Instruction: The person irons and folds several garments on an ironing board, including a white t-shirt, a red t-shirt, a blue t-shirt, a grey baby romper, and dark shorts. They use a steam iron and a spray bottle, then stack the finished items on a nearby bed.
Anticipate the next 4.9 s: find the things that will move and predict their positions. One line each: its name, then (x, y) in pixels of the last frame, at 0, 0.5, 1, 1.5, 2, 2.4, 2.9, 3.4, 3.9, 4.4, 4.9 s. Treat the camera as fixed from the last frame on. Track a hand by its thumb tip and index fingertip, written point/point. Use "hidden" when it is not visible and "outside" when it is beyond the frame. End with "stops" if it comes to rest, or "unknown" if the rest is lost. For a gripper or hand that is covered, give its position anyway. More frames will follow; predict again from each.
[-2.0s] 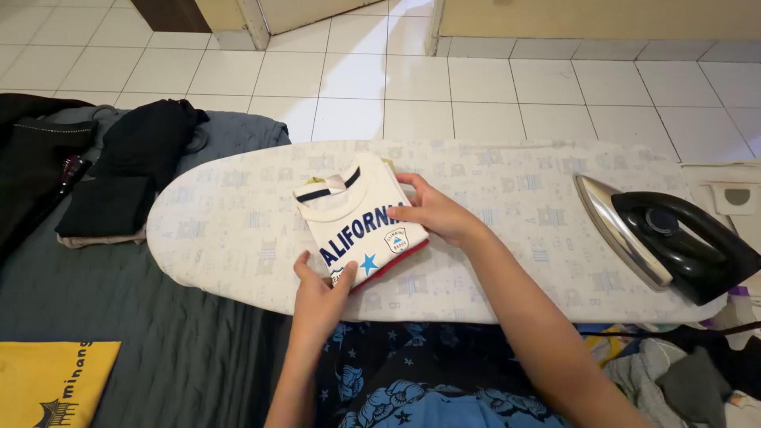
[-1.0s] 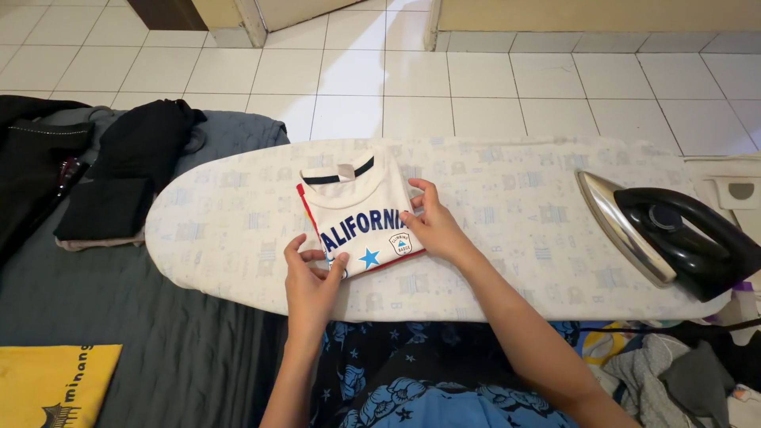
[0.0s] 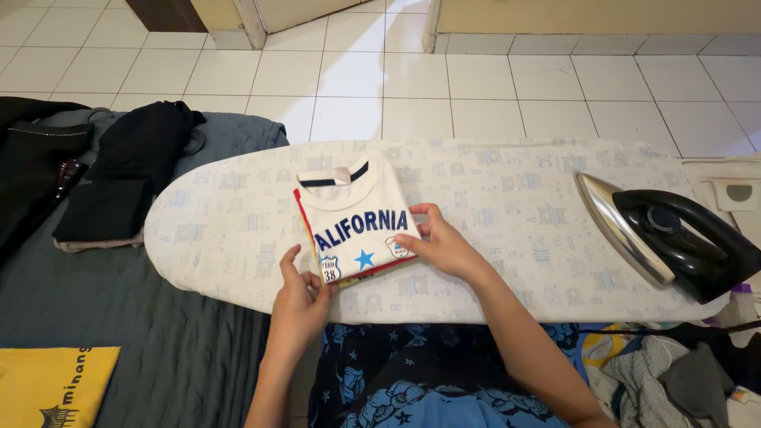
white California t-shirt stack: (356, 220) (352, 223) (338, 236) (154, 263) (58, 301) (84, 308) hidden hidden hidden hidden hidden
black steam iron: (668, 237) (668, 237) (668, 237) (668, 237) (668, 237) (668, 237) (665, 227) outside outside outside outside
left hand: (331, 286)/(295, 248) (329, 233)/(287, 229) (330, 236)/(322, 214) (118, 290)/(127, 253) (44, 325)/(53, 306) (131, 273)/(74, 278) (526, 279)/(535, 242) (518, 281)/(525, 243) (515, 276)/(522, 239) stops
right hand: (398, 239)/(412, 214) (378, 221)/(402, 181) (370, 221)/(380, 181) (348, 223)/(348, 183) (355, 216)/(357, 175) (537, 188)/(548, 159) (697, 223)/(706, 191) outside outside (645, 407)/(706, 427) (621, 384)/(671, 374)

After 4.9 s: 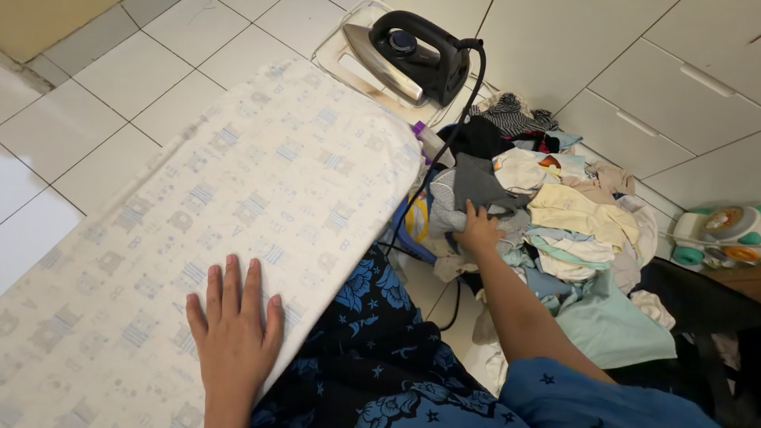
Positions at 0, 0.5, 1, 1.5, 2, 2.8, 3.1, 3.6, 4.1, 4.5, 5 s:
red Calvin Klein t-shirt: hidden (449, 210) (449, 210) (449, 210) (449, 210) (449, 210) (469, 198) (494, 184) (450, 110) outside outside
blue printed t-shirt: hidden (449, 204) (449, 204) (449, 204) (449, 204) (449, 204) (483, 175) (522, 141) hidden outside outside
grey dotted baby romper: (458, 216) (527, 175) (464, 223) (478, 195) (552, 178) (534, 167) (458, 202) (564, 172) (559, 197) (114, 367) (100, 190)
dark grey shorts: (484, 184) (484, 184) (484, 184) (498, 172) (525, 163) (580, 146) (501, 180) (421, 196) (301, 220) (148, 252) (78, 140)
dark teal garment: hidden (456, 239) (464, 225) (472, 207) (482, 185) (423, 218) stops
left hand: (275, 299)/(251, 264) (274, 300)/(250, 264) (275, 300)/(251, 265) (274, 301)/(249, 265) (273, 300)/(248, 264) (270, 297)/(247, 263) (271, 297)/(248, 263) (271, 299)/(246, 262) (255, 322)/(232, 273) outside outside
right hand: (453, 238)/(468, 201) (546, 190)/(554, 185) (445, 251)/(462, 210) (482, 205)/(497, 193) (540, 205)/(548, 194) (545, 182)/(560, 166) (443, 230)/(462, 192) (543, 189)/(554, 173) (563, 120)/(594, 47) (129, 351)/(105, 335) (130, 162)/(129, 112)

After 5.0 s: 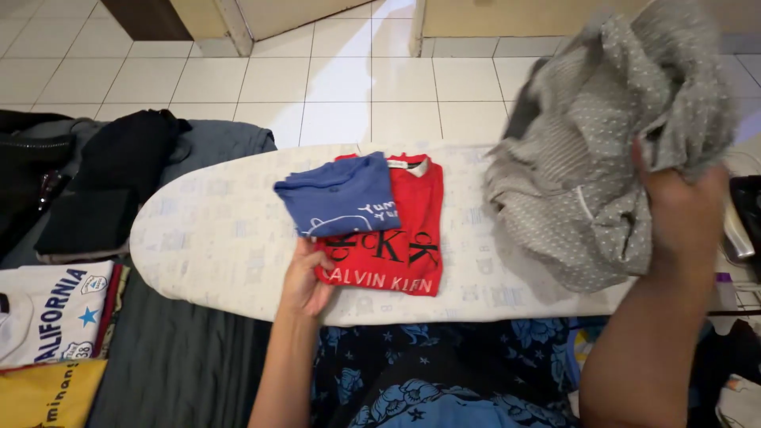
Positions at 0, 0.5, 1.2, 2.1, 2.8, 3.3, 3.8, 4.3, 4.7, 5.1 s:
red Calvin Klein t-shirt: (386, 238) (340, 258) (340, 258) (299, 261) outside outside outside outside outside outside
blue printed t-shirt: (339, 196) (304, 220) (235, 223) stops
grey dotted baby romper: (601, 155) (433, 239) (347, 211) (347, 211) (347, 211) (347, 211) (347, 211) hidden hidden hidden
dark grey shorts: (529, 107) (503, 197) (500, 179) (500, 179) (500, 179) hidden hidden hidden hidden hidden
left hand: (332, 267)/(321, 213) (292, 260)/(289, 238) (261, 262)/(244, 255) (201, 289)/(240, 254) outside outside outside outside outside outside
right hand: (634, 155)/(649, 129) (413, 293)/(411, 221) (415, 253)/(417, 218) (405, 222)/(417, 201) outside (83, 380)/(72, 369) outside (94, 376)/(78, 367) (118, 383)/(90, 373) (138, 362)/(113, 360)

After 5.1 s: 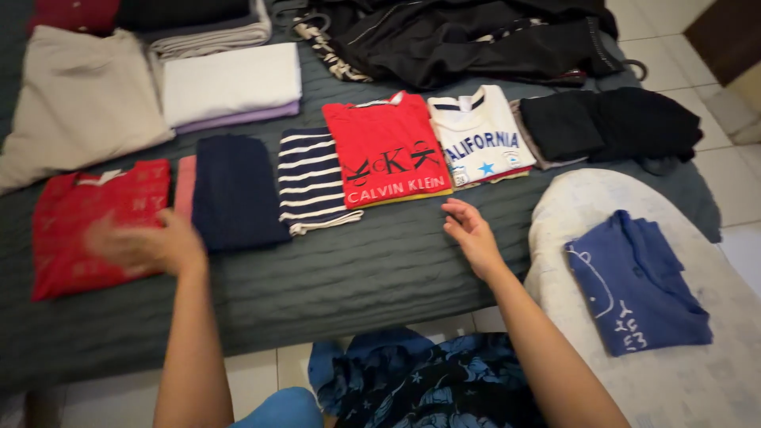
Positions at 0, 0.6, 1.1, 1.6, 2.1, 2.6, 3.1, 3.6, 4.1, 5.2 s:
red NY Yankees t-shirt: (101, 228) (75, 224) (303, 159) (399, 171) (358, 168) (357, 166) (357, 166) (357, 166) (357, 166) (355, 173)
navy garment with pink band: (232, 193) (232, 193) (232, 193) (232, 193) (232, 193) (207, 215) (147, 221) (111, 247) (63, 281) (63, 281)
navy and white striped garment: (313, 180) (313, 180) (313, 180) (313, 180) (313, 180) (313, 180) (313, 180) (313, 180) (281, 202) (135, 254)
left hand: (159, 218)/(108, 227) (13, 248)/(33, 219) (251, 199)/(268, 161) (304, 186)/(355, 175) (324, 181)/(318, 169) (178, 205)/(134, 203) (122, 214)/(112, 202) unknown
right hand: (446, 225)/(444, 207) (451, 233)/(447, 214) (443, 214)/(405, 211) (430, 171)/(425, 145) (415, 195)/(423, 194) (423, 220)/(432, 212) (423, 242)/(429, 231) (426, 248)/(430, 237) (423, 248)/(428, 235) (403, 220)/(396, 224)

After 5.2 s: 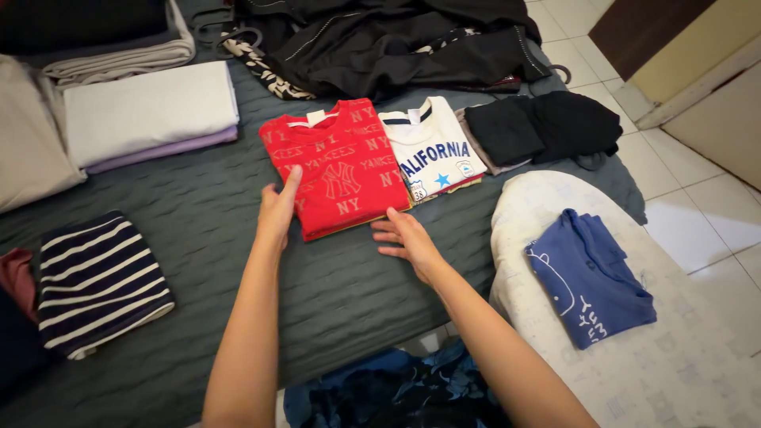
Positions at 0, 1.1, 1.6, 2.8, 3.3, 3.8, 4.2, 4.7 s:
blue printed t-shirt: (589, 277) (589, 277) (589, 277) (589, 277) (594, 259) (601, 261) (578, 244) (442, 94)
red NY Yankees t-shirt: (337, 166) (220, 198) (237, 188) stops
navy and white striped garment: (102, 283) (102, 283) (126, 261) (356, 162) (358, 153) stops
yellow printed t-shirt: (357, 226) (294, 209) (305, 196) stops
left hand: (300, 174)/(273, 182) (178, 208)/(140, 195) (111, 234)/(62, 245) (342, 181)/(298, 151) (562, 221)/(549, 210) (589, 205)/(578, 198) (562, 213)/(532, 212) (413, 98)/(380, 87)
right hand: (393, 212)/(384, 216) (327, 263)/(320, 246) (342, 264)/(333, 249) (453, 214)/(460, 183) (611, 296)/(617, 318) (612, 293)/(618, 310) (592, 262)/(637, 263) (488, 105)/(516, 86)

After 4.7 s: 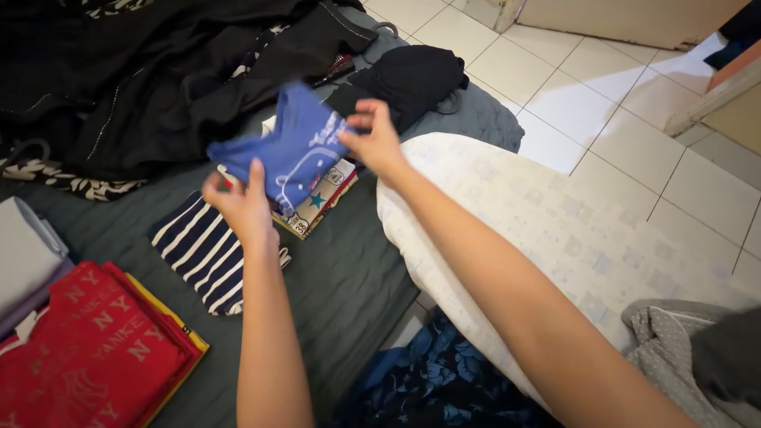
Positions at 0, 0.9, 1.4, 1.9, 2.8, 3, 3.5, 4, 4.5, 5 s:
blue printed t-shirt: (289, 149) (387, 178) hidden hidden hidden hidden hidden hidden hidden hidden
grey dotted baby romper: (666, 357) (666, 357) (666, 357) (659, 412) (612, 327) stops
dark grey shorts: (731, 363) (731, 363) outside (751, 399) outside (720, 400) (742, 414) (734, 414) (729, 420) outside
left hand: (261, 169)/(222, 172) (405, 237)/(382, 227) (752, 387)/(741, 342) (654, 298)/(620, 282) outside (730, 390)/(678, 326) outside (669, 419)/(683, 374) outside/(696, 388) outside
right hand: (341, 136)/(359, 102) (426, 244)/(431, 208) outside outside outside outside outside outside outside outside

